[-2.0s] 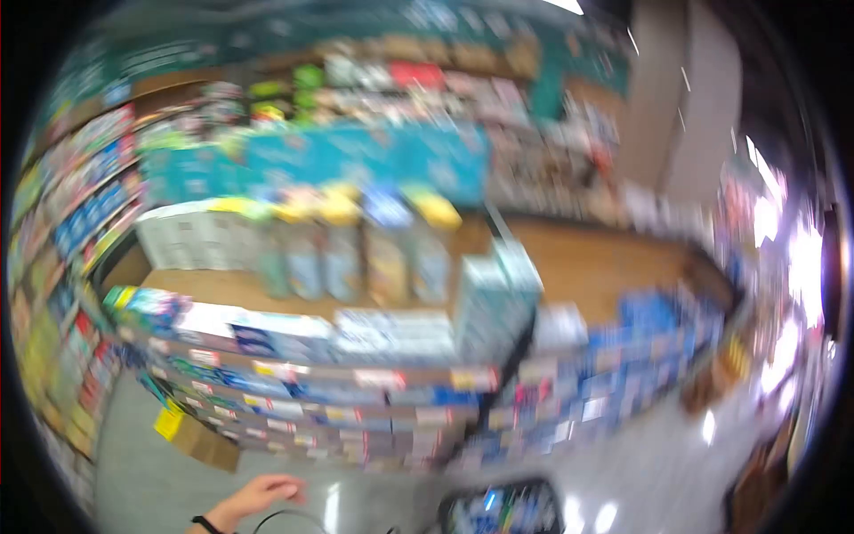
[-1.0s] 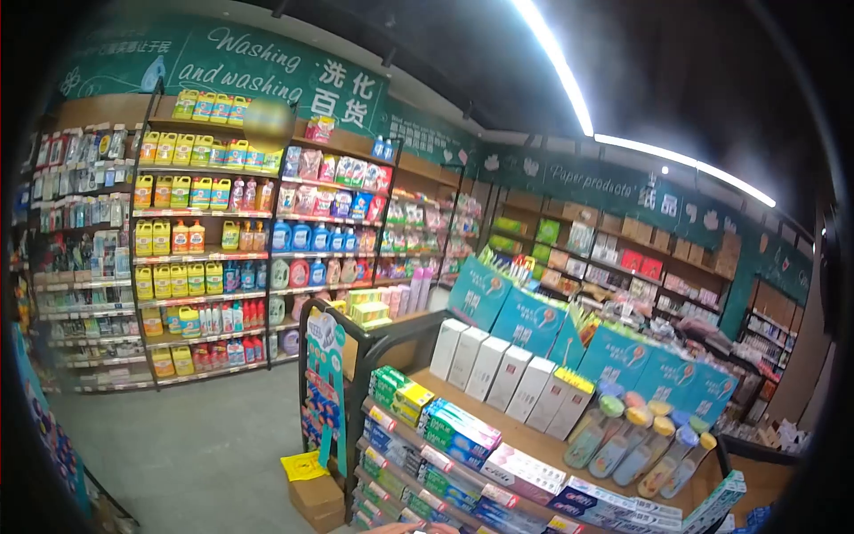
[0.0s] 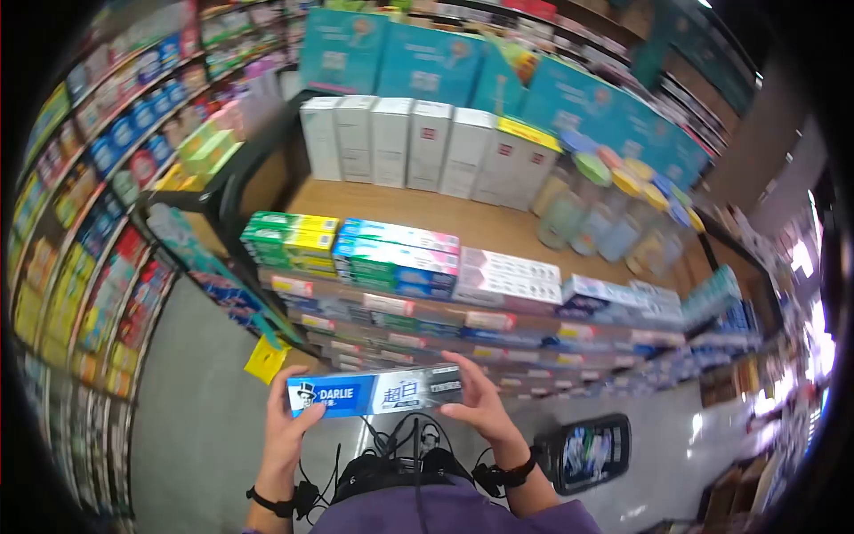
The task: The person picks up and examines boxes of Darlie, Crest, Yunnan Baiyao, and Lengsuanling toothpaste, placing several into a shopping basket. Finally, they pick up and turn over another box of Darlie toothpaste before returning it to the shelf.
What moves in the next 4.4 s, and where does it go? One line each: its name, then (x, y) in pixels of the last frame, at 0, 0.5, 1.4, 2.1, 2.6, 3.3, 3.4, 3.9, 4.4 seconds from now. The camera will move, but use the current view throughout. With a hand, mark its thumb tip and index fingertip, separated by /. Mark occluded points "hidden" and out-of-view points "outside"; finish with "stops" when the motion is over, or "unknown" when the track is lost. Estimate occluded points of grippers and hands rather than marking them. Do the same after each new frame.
blue and silver Darlie toothpaste box: (376, 391) (393, 454) outside outside outside outside outside outside outside
left hand: (322, 405)/(304, 369) (336, 449)/(339, 418) outside outside outside outside outside outside outside
right hand: (439, 411)/(445, 353) (446, 483)/(478, 438) outside outside outside outside outside outside outside

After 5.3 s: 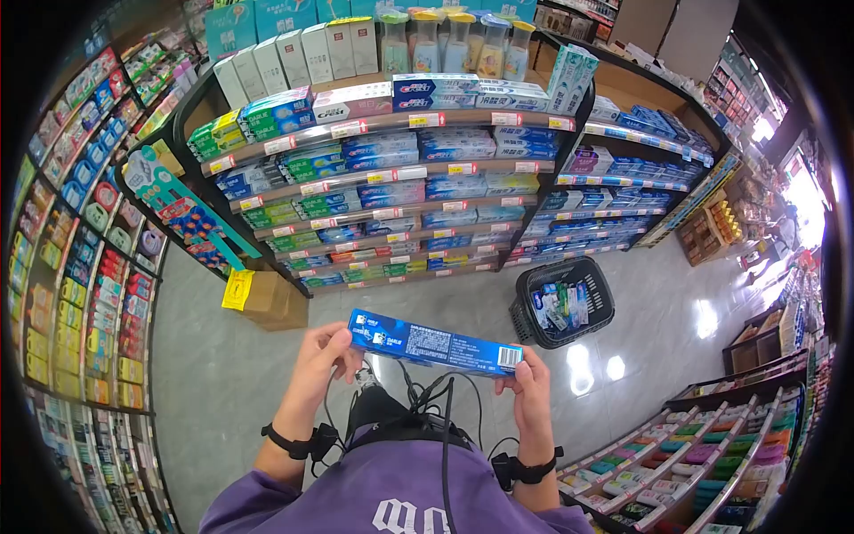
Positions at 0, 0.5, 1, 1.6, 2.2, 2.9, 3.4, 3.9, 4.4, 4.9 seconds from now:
blue and silver Darlie toothpaste box: (435, 344) (438, 349) (423, 355) (454, 372) (461, 374) (441, 355) (421, 356) (426, 368) (434, 366) (432, 343)
left hand: (344, 331)/(363, 345) (351, 371)/(362, 327) (402, 408)/(376, 333) (438, 430)/(431, 367) (446, 430)/(441, 366) (388, 403)/(370, 334) (331, 387)/(350, 322) (333, 381)/(358, 333) (345, 374)/(368, 341) (341, 348)/(365, 324)
right hand: (521, 360)/(504, 349) (524, 363)/(530, 327) (483, 348)/(489, 313) (494, 356)/(497, 321) (499, 360)/(503, 326) (517, 355)/(519, 323) (512, 361)/(510, 336) (515, 371)/(514, 337) (522, 369)/(518, 336) (528, 347)/(520, 317)

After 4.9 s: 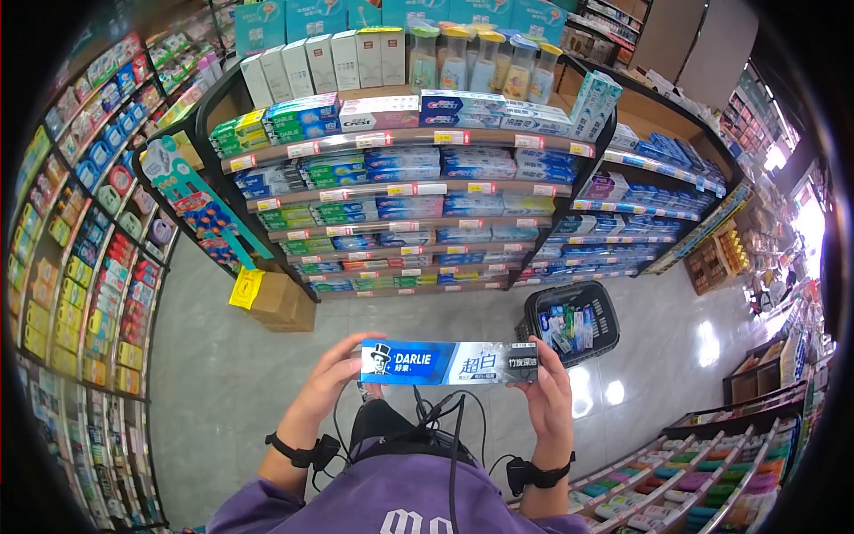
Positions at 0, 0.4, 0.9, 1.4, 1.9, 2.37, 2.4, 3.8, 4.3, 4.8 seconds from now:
blue and silver Darlie toothpaste box: (448, 362) (442, 354) (414, 379) (410, 390) (421, 369) (408, 363) (407, 363) (345, 250) (310, 229) (278, 223)
left hand: (360, 362)/(384, 339) (356, 344)/(377, 329) (356, 349)/(389, 340) (352, 364)/(385, 354) (344, 374)/(355, 348) (331, 369)/(343, 351) (329, 368)/(342, 351) (296, 258)/(302, 240) (270, 239)/(273, 225) (239, 223)/(248, 215)
right hand: (540, 371)/(534, 341) (531, 377)/(527, 338) (466, 440)/(493, 350) (459, 448)/(477, 374) (502, 388)/(501, 346) (493, 370)/(486, 342) (492, 369)/(485, 341) (407, 252)/(416, 234) (363, 228)/(374, 205) (315, 222)/(328, 204)

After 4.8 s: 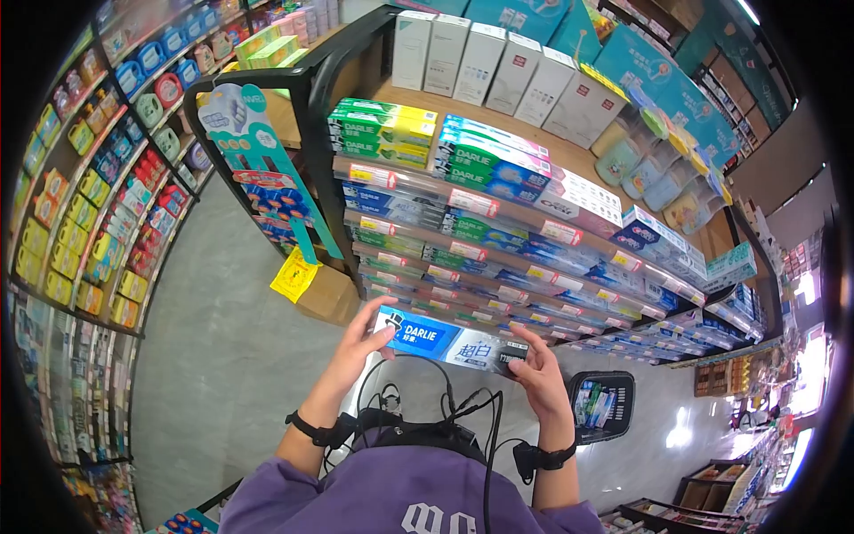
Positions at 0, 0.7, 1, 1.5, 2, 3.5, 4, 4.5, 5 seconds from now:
blue and silver Darlie toothpaste box: (451, 343) (492, 272) (481, 260) (512, 255) (515, 253) (398, 214) (394, 207) stops
left hand: (393, 329)/(396, 301) (381, 269)/(383, 234) (393, 229)/(400, 195) (405, 215)/(399, 192) (405, 184)/(405, 171) (370, 226)/(356, 197) (364, 223)/(346, 190) (366, 215)/(340, 190) (375, 223)/(344, 196)
right hand: (508, 367)/(514, 330) (531, 312)/(528, 303) (520, 299)/(518, 288) (537, 292)/(535, 284) (538, 283)/(535, 275) (443, 248)/(456, 224) (439, 225)/(452, 205) (433, 212)/(443, 201) (430, 217)/(445, 200)

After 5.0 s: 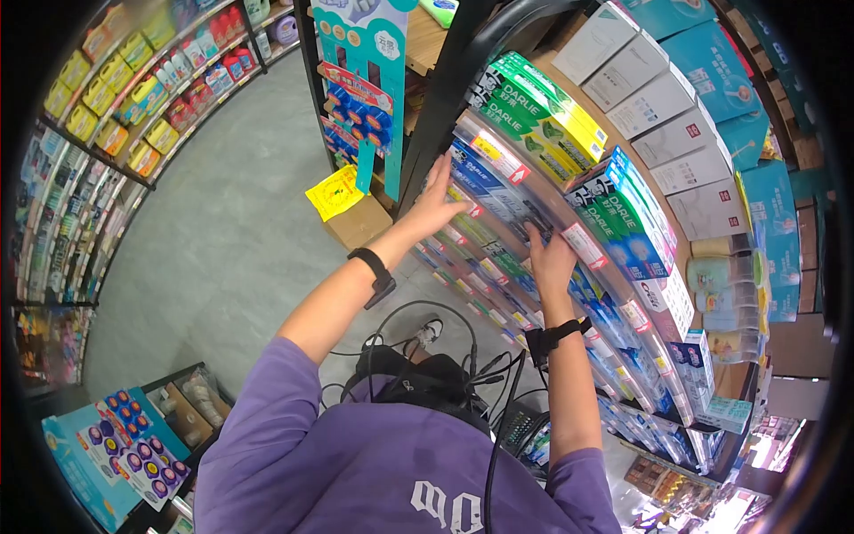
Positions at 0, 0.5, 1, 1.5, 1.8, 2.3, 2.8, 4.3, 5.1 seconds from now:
blue and white Crest toothpaste box: hidden hidden hidden hidden hidden hidden hidden (543, 434) (678, 525)
left hand: (469, 204)/(446, 154) (368, 297)/(372, 293) (381, 341)/(379, 341) (571, 319)/(591, 301) (589, 310)/(598, 275) (596, 308)/(580, 278) (587, 303)/(577, 272) (549, 443)/(541, 436) (534, 415)/(548, 403)
right hand: (529, 229)/(551, 219) (526, 391)/(531, 383) (428, 494)/(425, 492) (469, 497)/(467, 493) (475, 497)/(473, 493) (497, 474)/(495, 470) (493, 477)/(490, 475) (539, 428)/(544, 426) outside

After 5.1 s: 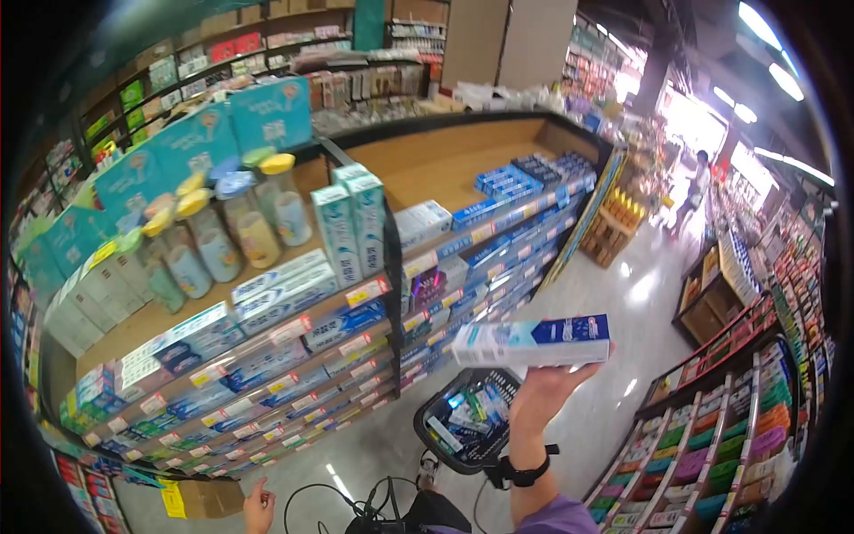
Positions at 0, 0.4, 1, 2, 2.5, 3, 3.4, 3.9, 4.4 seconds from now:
blue and white Crest toothpaste box: (531, 342) (306, 515) outside outside outside outside outside (213, 404) (192, 287)
left hand: (270, 496)/(264, 480) outside/(202, 524) outside outside outside outside outside/(191, 531) (185, 460)/(164, 432) (203, 372)/(193, 354)
right hand: (560, 367)/(589, 333) (320, 495)/(288, 455) outside/(200, 520) outside outside/(256, 523) outside/(305, 516) (329, 526)/(299, 509) (252, 374)/(278, 315) (208, 374)/(189, 322)

